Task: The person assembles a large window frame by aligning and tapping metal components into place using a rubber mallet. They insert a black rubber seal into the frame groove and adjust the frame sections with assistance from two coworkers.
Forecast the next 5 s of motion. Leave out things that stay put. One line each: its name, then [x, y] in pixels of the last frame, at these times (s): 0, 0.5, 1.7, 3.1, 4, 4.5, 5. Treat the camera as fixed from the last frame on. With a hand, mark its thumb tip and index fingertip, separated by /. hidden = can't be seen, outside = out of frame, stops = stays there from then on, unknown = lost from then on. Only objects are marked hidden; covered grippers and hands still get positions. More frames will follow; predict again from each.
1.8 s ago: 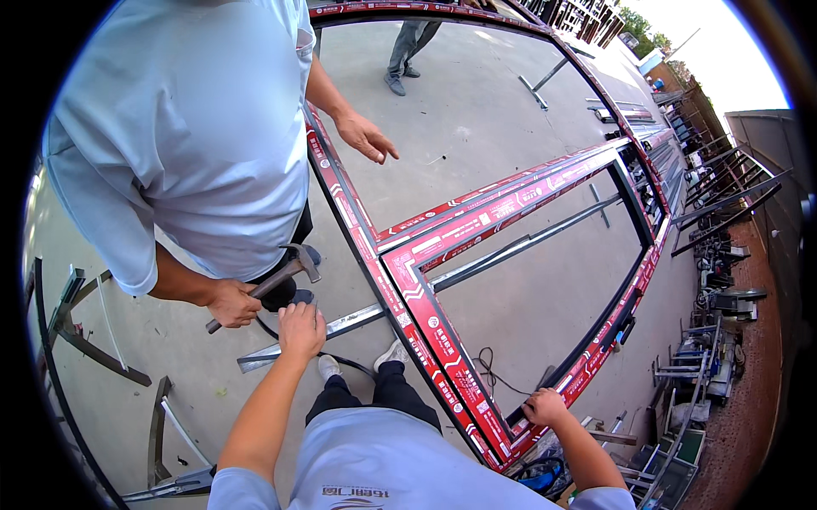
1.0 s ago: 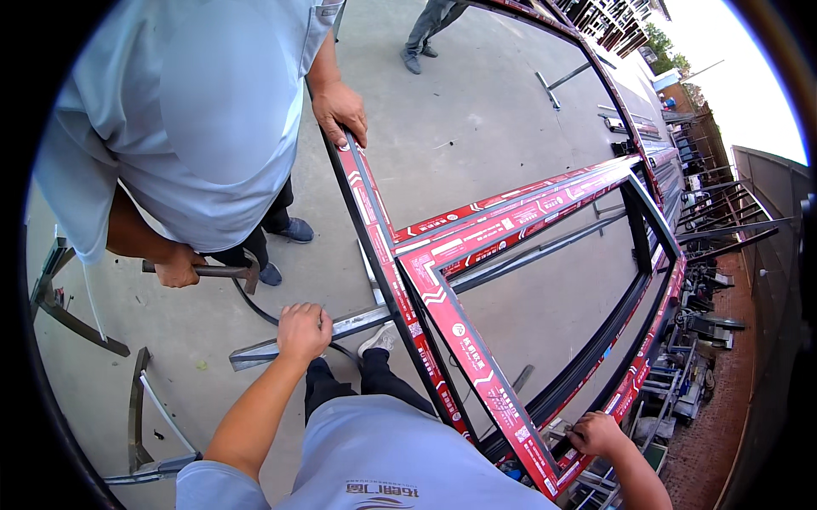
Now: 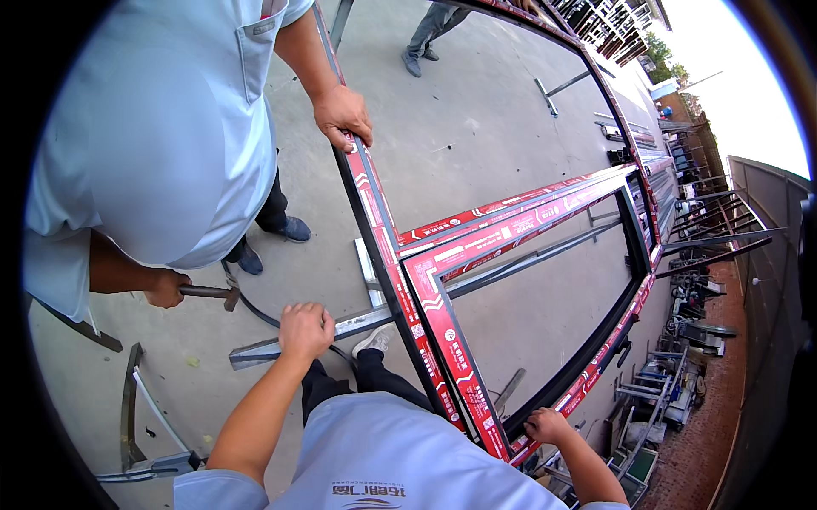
right hand: [525, 427]/[532, 426] [515, 422]/[519, 420] [560, 439]/[568, 437] [508, 417]/[515, 417] [494, 404]/[485, 403] [496, 422]/[497, 428] [539, 448]/[550, 453]

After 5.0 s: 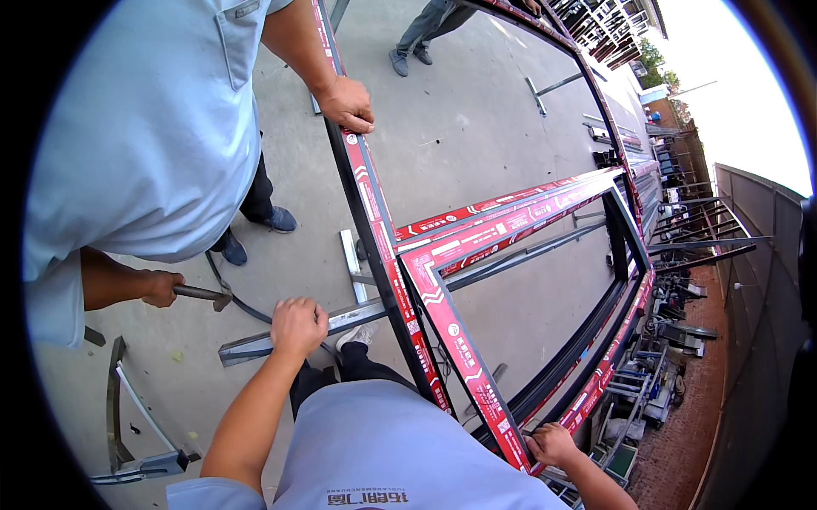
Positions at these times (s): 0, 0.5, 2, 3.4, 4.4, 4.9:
red-taped window sash with black handle: [536, 303] [558, 311] [510, 293] [522, 274] [569, 272] [529, 269]
left hand: [318, 309]/[312, 314] [320, 308]/[315, 312] [307, 309]/[300, 315] [286, 306]/[278, 314] [308, 300]/[300, 306] [307, 300]/[298, 305]
right hand: [526, 442]/[537, 447] [568, 446]/[582, 452] [481, 421]/[483, 428] [464, 424]/[469, 435] [550, 437]/[559, 450] [472, 414]/[476, 426]

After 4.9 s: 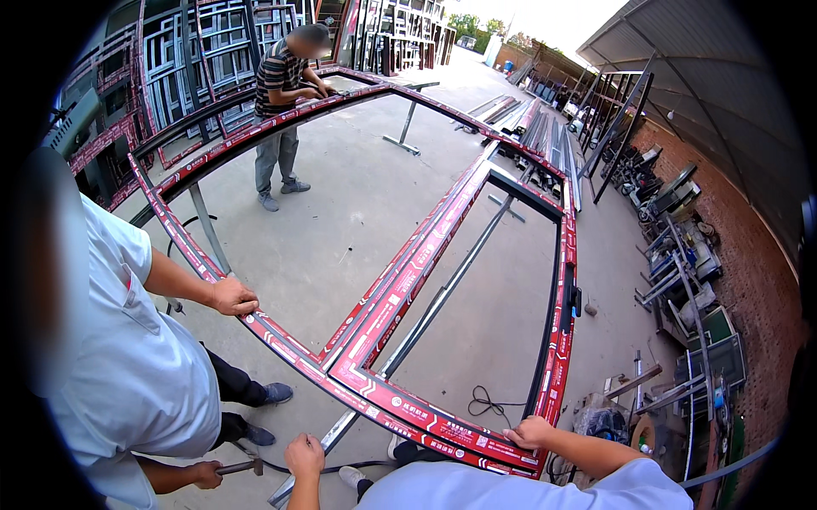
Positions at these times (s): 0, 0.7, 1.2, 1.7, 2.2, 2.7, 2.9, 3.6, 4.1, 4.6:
red-taped window sash with black handle: [475, 291] [481, 295] [473, 299] [486, 306] [486, 306] [486, 306] [486, 306] [486, 306] [486, 306] [475, 249]
small silver hex key: hidden hidden hidden hidden [447, 505] outside outside [601, 478] [624, 374] [627, 299]
left hand: [310, 438]/[309, 444] [313, 438]/[312, 444] [309, 440]/[308, 447] [294, 431]/[292, 436] outside outside outside [610, 396]/[603, 398] [602, 306]/[596, 304] [569, 258]/[561, 248]
right hand: [505, 436]/[522, 440] [520, 437]/[535, 438] [472, 443]/[473, 438] outside/[459, 509] outside outside outside [607, 467]/[603, 468] [594, 432]/[592, 436] [626, 298]/[626, 302]

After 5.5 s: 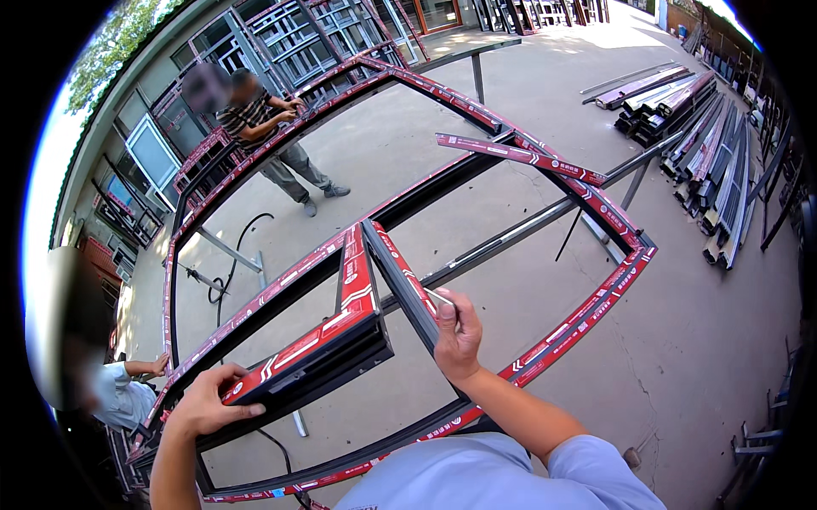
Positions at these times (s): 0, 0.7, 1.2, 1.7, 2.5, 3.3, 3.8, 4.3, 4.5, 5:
red-taped window sash with black handle: [281, 344] [201, 218] [217, 211] [232, 204] [223, 219] [221, 221] [226, 244] [240, 263] [244, 261] [251, 241]
small silver hex key: [438, 297] [266, 89] [295, 104] [285, 132] hidden [311, 121] hidden hidden hidden [357, 165]
left hand: [264, 415]/[249, 385] [148, 196]/[127, 168] unknown
right hand: [443, 309]/[441, 296] [267, 88]/[265, 93] [300, 104]/[304, 111] [264, 143]/[291, 127] [270, 134]/[292, 112] [297, 124]/[306, 137] [314, 137]/[320, 154] [333, 167]/[342, 183] [341, 170]/[350, 185] [356, 159]/[362, 171]

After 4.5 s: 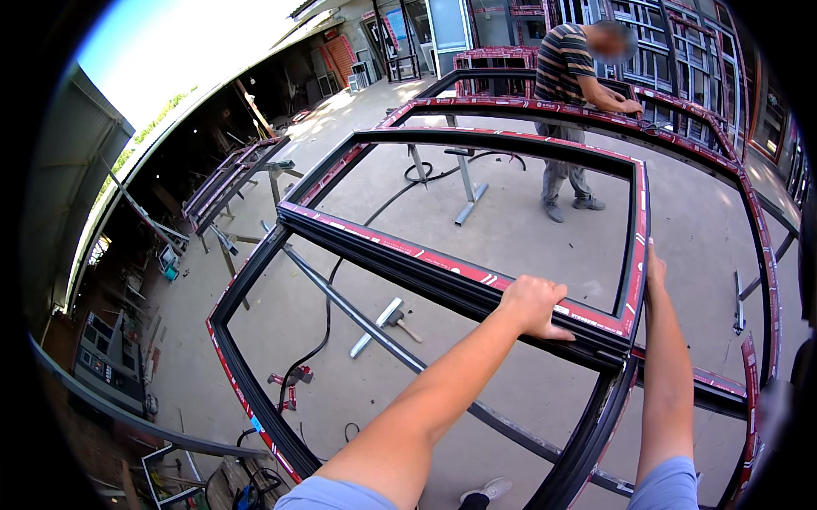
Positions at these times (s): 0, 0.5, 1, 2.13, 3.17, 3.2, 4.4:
red-taped window sash with black handle: [472, 214] [508, 218] [487, 235] stops
small silver hex key: hidden [683, 274] [540, 447] [611, 387] [614, 385] [613, 386] [607, 386]
left hand: [569, 339]/[550, 302] [571, 335]/[554, 296] [527, 448]/[546, 433] [605, 381]/[608, 390] [608, 381]/[608, 385] [607, 382]/[607, 387] [603, 382]/[599, 392]
right hand: [650, 237]/[639, 257] [689, 269]/[679, 285] [512, 453]/[515, 452] [561, 460]/[603, 437] stops

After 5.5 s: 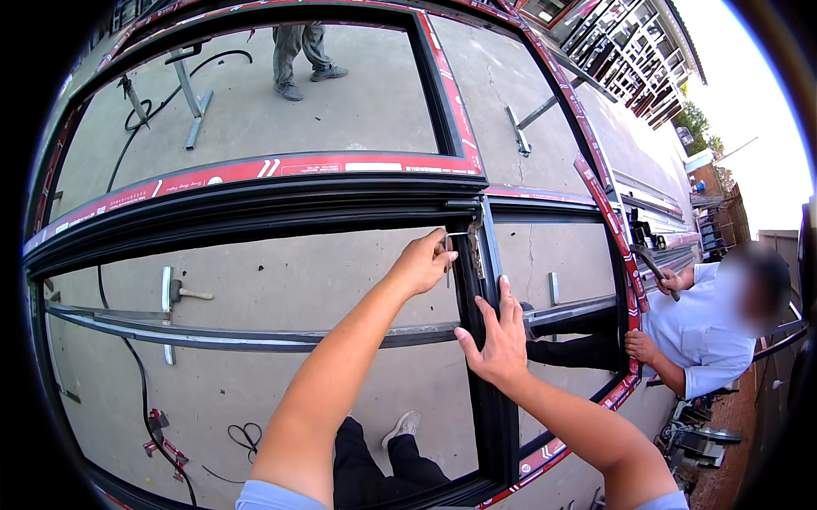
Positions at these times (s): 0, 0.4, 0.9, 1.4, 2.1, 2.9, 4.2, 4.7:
small silver hex key: [449, 245] [453, 231] [460, 238] [454, 244] [464, 236] [459, 234] [450, 230] [458, 234]
left hand: [452, 253]/[446, 251] [444, 238]/[440, 235] [455, 240]/[448, 252] [455, 230]/[458, 249] [453, 232]/[465, 240] [453, 226]/[450, 239] [435, 243]/[435, 237] [454, 238]/[449, 232]

